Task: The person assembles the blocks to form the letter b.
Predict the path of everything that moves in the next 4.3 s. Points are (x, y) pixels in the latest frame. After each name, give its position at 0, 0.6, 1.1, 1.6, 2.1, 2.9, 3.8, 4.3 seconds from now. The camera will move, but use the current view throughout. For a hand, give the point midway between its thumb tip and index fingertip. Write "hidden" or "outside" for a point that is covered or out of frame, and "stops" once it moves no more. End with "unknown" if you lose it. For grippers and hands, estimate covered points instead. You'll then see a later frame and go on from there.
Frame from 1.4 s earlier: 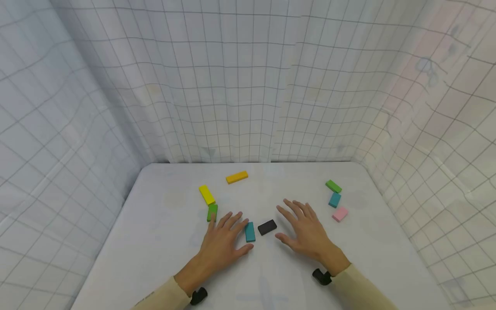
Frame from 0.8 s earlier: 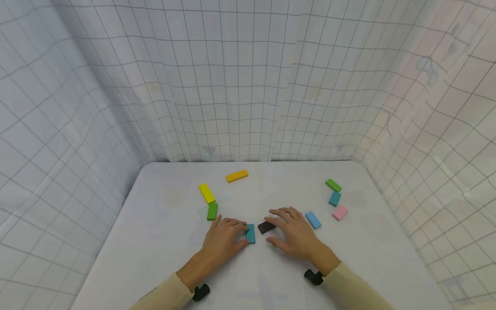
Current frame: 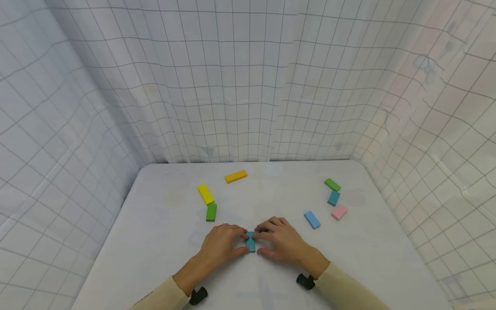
green block: (212, 212) (212, 212) (212, 212) (212, 212) (214, 213) (224, 212) (244, 216) (248, 218)
left hand: (240, 244) (239, 240) (211, 219) (203, 216) (206, 217) (217, 216) (238, 219) (242, 221)

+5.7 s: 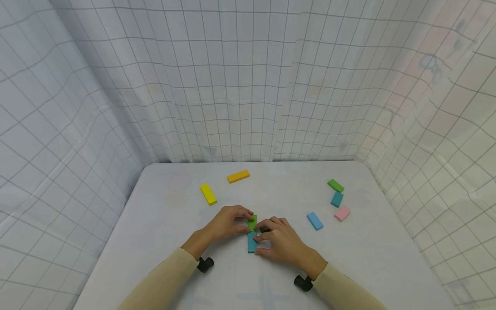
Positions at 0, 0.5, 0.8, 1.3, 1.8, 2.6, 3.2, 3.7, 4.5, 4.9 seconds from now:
left hand: (244, 225) (244, 225) (244, 225) (244, 225) (229, 211) (203, 196) (202, 196) (202, 196) (205, 196) (210, 196)

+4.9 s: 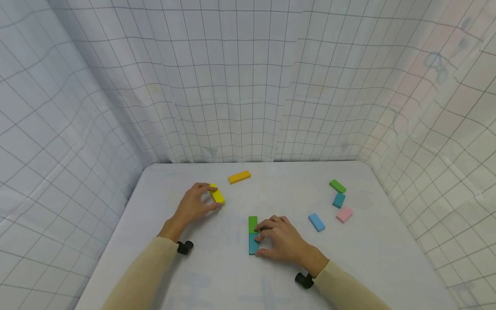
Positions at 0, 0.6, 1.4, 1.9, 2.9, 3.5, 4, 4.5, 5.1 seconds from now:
yellow block: (218, 195) (232, 197) (251, 200) (252, 203) stops
left hand: (211, 197) (225, 200) (243, 203) (244, 205) (244, 208) (239, 193) (230, 178) (231, 188) (234, 182)

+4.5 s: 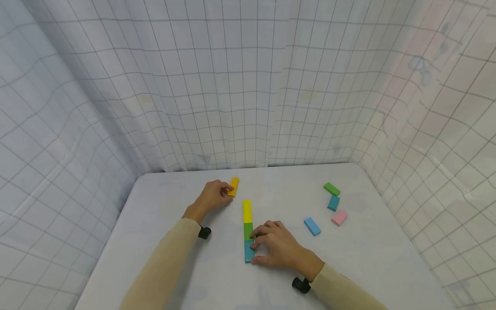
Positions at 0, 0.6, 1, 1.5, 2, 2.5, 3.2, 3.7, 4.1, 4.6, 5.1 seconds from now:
orange block: (233, 187) (233, 187) (234, 187) (235, 187) (235, 187) (240, 186) (244, 187) (246, 188) stops
left hand: (225, 195) (228, 188) (228, 189) (228, 190) (229, 189) (233, 188) (238, 189) stops

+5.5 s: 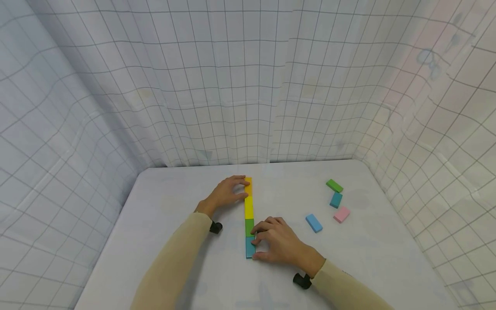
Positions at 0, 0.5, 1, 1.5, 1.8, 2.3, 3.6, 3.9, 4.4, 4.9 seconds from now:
left hand: (241, 189) (240, 196) (239, 211) (241, 218) stops
right hand: (244, 251) (244, 251) (244, 251) (244, 251) (244, 251) (244, 251) (257, 233) stops

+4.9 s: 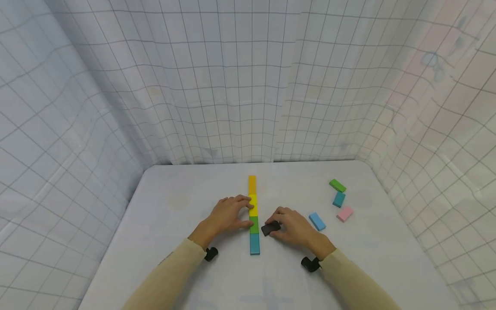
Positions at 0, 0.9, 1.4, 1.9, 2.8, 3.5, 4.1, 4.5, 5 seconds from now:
black block: (270, 227) (272, 223) (273, 211) (271, 206) (266, 204) stops
right hand: (260, 229) (261, 224) (261, 214) (260, 208) (256, 205) (255, 206) (255, 206) (256, 205) (261, 205)

